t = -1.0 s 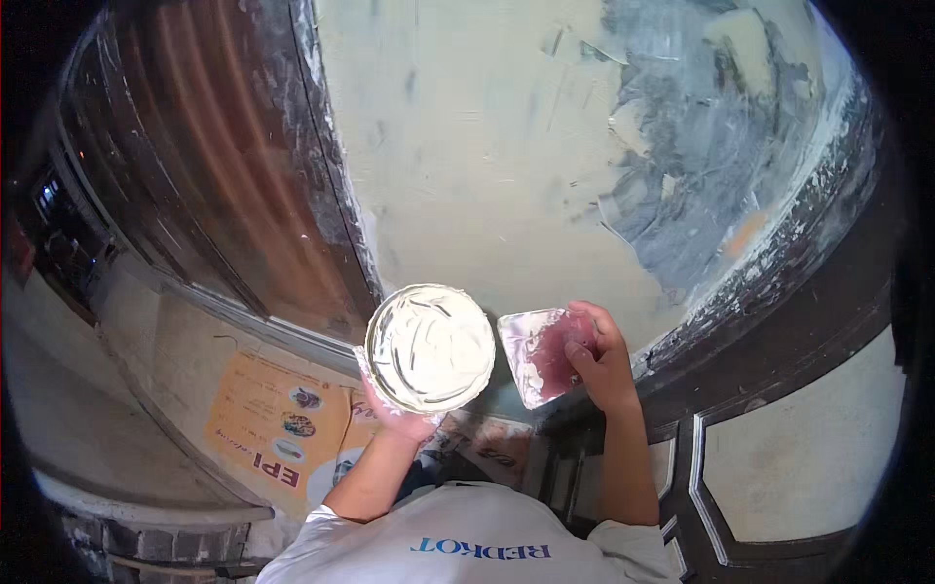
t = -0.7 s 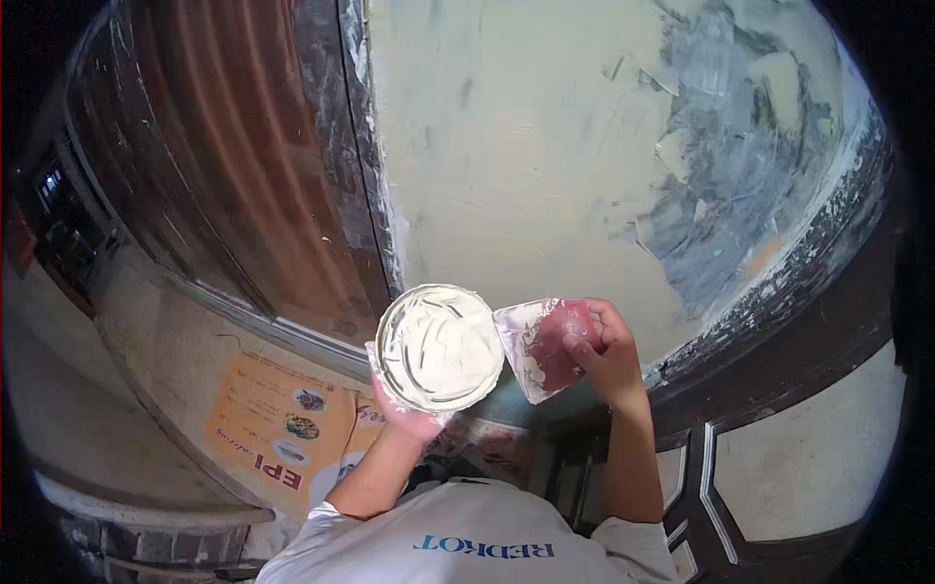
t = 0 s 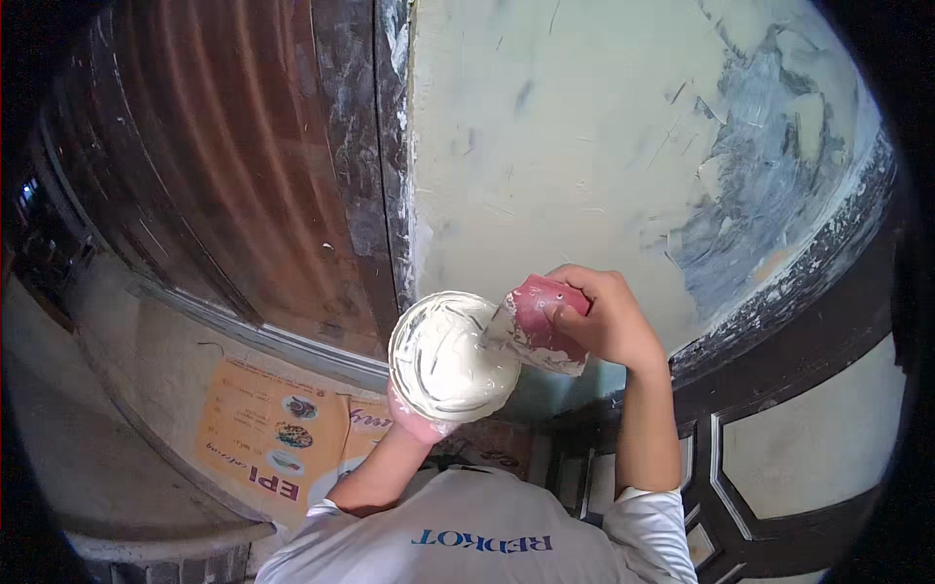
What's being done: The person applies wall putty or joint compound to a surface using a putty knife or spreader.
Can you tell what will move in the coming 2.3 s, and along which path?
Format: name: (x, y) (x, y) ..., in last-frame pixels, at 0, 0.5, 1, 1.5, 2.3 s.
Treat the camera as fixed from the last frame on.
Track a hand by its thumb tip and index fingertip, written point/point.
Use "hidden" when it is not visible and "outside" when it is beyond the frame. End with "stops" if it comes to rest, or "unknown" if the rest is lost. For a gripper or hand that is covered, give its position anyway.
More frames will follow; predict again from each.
round tin of white putty: (454, 356) (464, 363) (474, 370) (499, 379) (537, 388)
red plastic putty spreader: (542, 323) (522, 303) (509, 315) (518, 365) (617, 374)
left hand: (405, 344)/(442, 317) (415, 350)/(453, 325) (429, 343)/(474, 320) (455, 349)/(504, 327) (489, 372)/(532, 347)
right hand: (553, 308)/(543, 291) (517, 298)/(510, 284) (521, 311)/(507, 292) (544, 343)/(524, 319) (627, 363)/(618, 343)

